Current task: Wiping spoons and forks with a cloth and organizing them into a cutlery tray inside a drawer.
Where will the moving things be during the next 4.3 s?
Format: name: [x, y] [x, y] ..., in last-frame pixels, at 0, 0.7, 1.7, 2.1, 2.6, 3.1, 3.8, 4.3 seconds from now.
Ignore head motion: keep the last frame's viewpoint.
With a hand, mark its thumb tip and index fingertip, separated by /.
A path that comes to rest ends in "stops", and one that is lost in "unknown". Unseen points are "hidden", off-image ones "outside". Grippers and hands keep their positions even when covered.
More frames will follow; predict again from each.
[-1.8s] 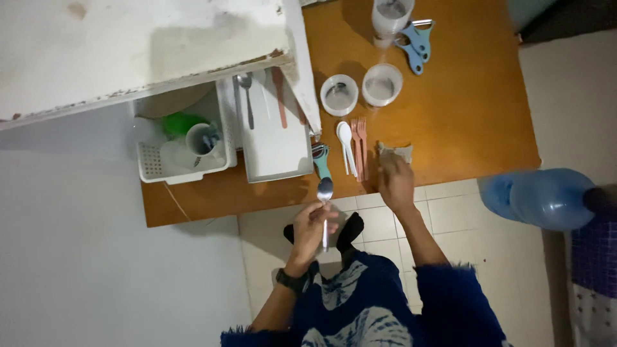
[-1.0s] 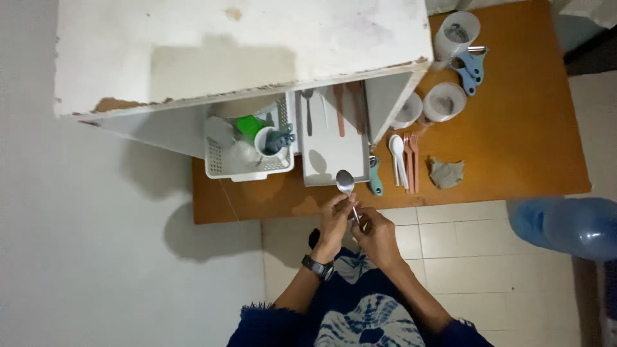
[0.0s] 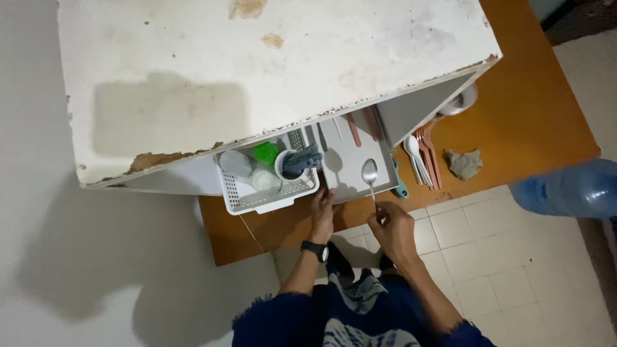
metal spoon: [372, 188] [324, 151] [322, 130] stops
grey cloth: [464, 164] [464, 164] [464, 164] [464, 164] [464, 164] [464, 164] [464, 164] [457, 152]
white cutlery tray: [355, 152] [359, 176] [352, 160] [350, 143] [355, 150] stops
pink plastic fork: [425, 154] [425, 154] [425, 154] [425, 154] [425, 154] [419, 139] [421, 166] [424, 170]
left hand: [331, 193]/[327, 185] [341, 231]/[341, 227] [331, 217]/[331, 209] [330, 189]/[334, 185] [362, 218]/[364, 215] [410, 201]/[410, 195] [431, 171]/[427, 171] [428, 172]/[434, 181]
right hand: [372, 215]/[376, 205] [330, 173]/[330, 160] [351, 206]/[351, 197] [386, 219]/[384, 213] [420, 176]/[422, 173] [426, 150]/[431, 149] [431, 183]/[434, 178] [456, 161]/[456, 152]

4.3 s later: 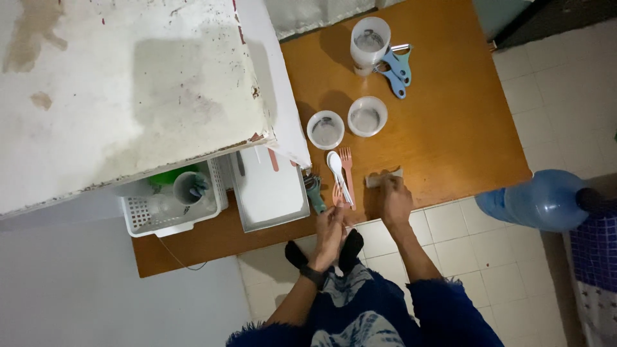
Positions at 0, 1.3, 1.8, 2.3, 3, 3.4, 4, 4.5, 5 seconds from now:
grey cloth: [384, 178] [280, 271] [241, 290] [284, 271] [295, 263] [287, 270] [306, 259] [330, 255] [286, 283]
pink plastic fork: [337, 200] [226, 276] [243, 323] [255, 335] [256, 288] [259, 290] [264, 294] [251, 297] [274, 278]
left hand: [341, 203]/[352, 211] [247, 269]/[249, 279] [258, 285]/[267, 300] [271, 313]/[281, 318] [262, 284]/[268, 277] [276, 295]/[284, 290] [271, 289]/[281, 287] [261, 289]/[275, 284] [277, 303]/[292, 303]
right hand: [383, 187]/[383, 178] [302, 270]/[303, 271] [259, 307]/[264, 291] [288, 273]/[290, 273] [293, 267]/[290, 258] [290, 272]/[290, 261] [318, 257]/[311, 242] [336, 263]/[331, 256] [293, 286]/[299, 282]

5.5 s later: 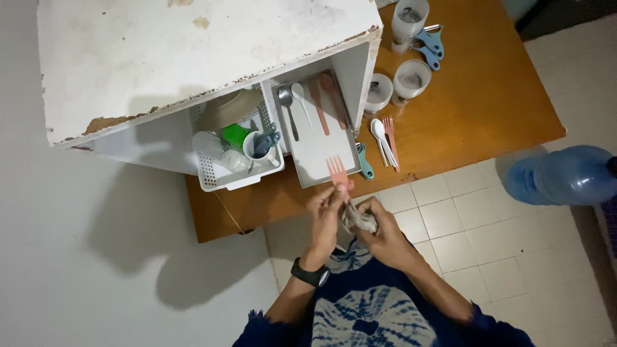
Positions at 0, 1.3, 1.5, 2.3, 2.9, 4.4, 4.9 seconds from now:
grey cloth: [359, 219] [411, 154] [406, 147] [415, 149] stops
white cutlery tray: [317, 128] [317, 128] [317, 128] [317, 128] [312, 141] [309, 148] [314, 128]
pink plastic fork: [342, 187] [360, 200] [360, 199] [354, 175] [339, 164] [314, 111] [314, 111]
left hand: [341, 188]/[349, 181] [363, 204]/[363, 208] [362, 198]/[363, 200] [334, 183]/[335, 181] [297, 182]/[303, 183] [297, 199]/[297, 197] [294, 177]/[296, 173]
right hand: [358, 229]/[359, 218] [413, 158]/[415, 149] [407, 159]/[412, 145] [362, 199]/[364, 191] [343, 188]/[347, 178] [332, 175]/[336, 169] [379, 176]/[383, 173]

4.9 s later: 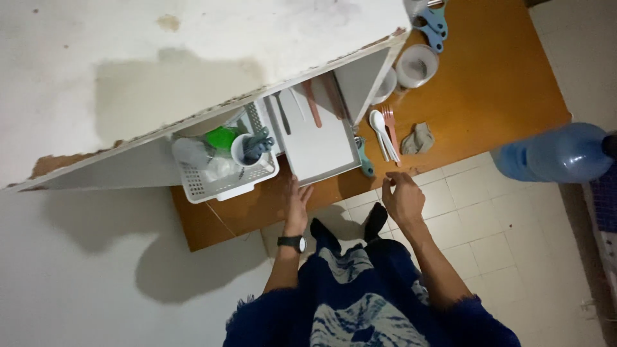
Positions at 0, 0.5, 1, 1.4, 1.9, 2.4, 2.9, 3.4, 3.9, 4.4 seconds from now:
grey cloth: [417, 140] [417, 140] [417, 140] [417, 140] [417, 140] [413, 144] [401, 191] [414, 181] [368, 194] [364, 192]
pink plastic fork: [391, 133] [391, 133] [393, 122] [397, 120] [387, 161] [382, 176] [382, 190] [347, 219] [373, 228] [365, 227]
left hand: [293, 180]/[294, 174] [368, 202]/[369, 195] [385, 188]/[385, 185] [389, 183]/[389, 178] [392, 158]/[395, 159] [389, 171]/[393, 174] [399, 195]/[398, 196] [348, 210]/[364, 212] [371, 237]/[380, 243] [367, 233]/[374, 236]
right hand: [387, 180]/[390, 175] [393, 128]/[398, 135] [392, 128]/[396, 130] [398, 126]/[400, 127] [397, 170]/[398, 162] [424, 146]/[432, 135] [420, 187]/[421, 181] [425, 189]/[432, 192] [381, 205]/[374, 205] [385, 206]/[382, 191]

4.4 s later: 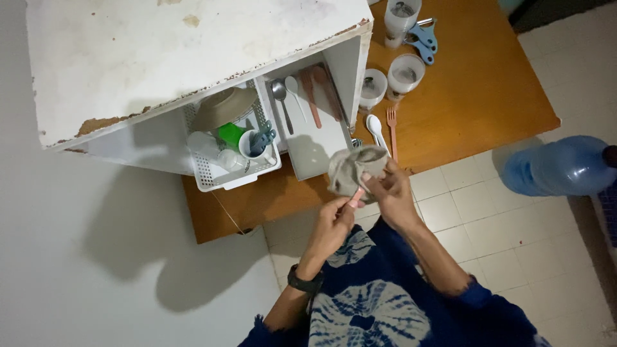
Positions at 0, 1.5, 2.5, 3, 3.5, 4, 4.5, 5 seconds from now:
grey cloth: [356, 170] [360, 187] [366, 213] [396, 161] [395, 171] [387, 191] [395, 202] [401, 169]
pink plastic fork: [356, 200] [368, 176] [326, 174] [370, 197] [362, 189] [389, 172] [358, 182] [399, 190]
left hand: [356, 202]/[364, 207] [361, 202]/[365, 212] [329, 179]/[337, 177] [368, 207]/[372, 212] [361, 200]/[370, 199] [373, 209]/[372, 212] [360, 177]/[367, 179] [402, 193]/[404, 202]
right hand: [370, 173]/[368, 160] [375, 185]/[364, 191] [375, 211]/[372, 217] [397, 176]/[391, 158] [398, 173]/[393, 159] [382, 189]/[369, 191] [395, 199]/[386, 200] [413, 174]/[405, 154]

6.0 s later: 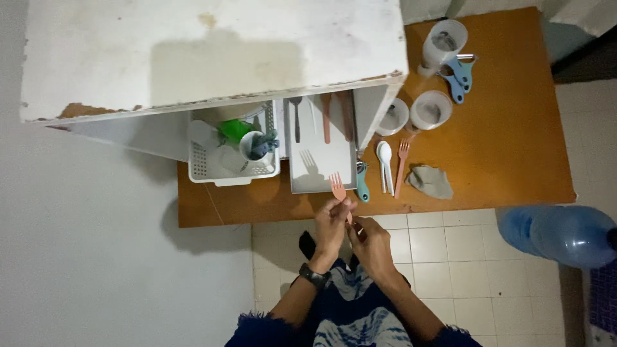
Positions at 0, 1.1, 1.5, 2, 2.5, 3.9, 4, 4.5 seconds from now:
white cutlery tray: [322, 141] [316, 168] [310, 178] [309, 176] [311, 174] [325, 146] stops
pink plastic fork: [342, 200] [321, 142] [320, 143] [321, 143] [320, 140] [327, 121] stops
pink plastic fork: [401, 167] [401, 167] [401, 167] [401, 167] [401, 167] [403, 152] [406, 150] [378, 184]
left hand: [348, 201]/[349, 201] [286, 214]/[290, 213] [284, 225]/[293, 223] [284, 224]/[293, 224] [285, 222]/[295, 222] [371, 215]/[373, 212] [372, 214]/[373, 213] [385, 191]/[386, 201]
right hand: [349, 228]/[354, 219] [324, 168]/[327, 162] [320, 162]/[325, 162] [322, 161]/[329, 166] [321, 159]/[329, 165] [398, 154]/[402, 165] [401, 158]/[404, 164] [388, 205]/[393, 200]

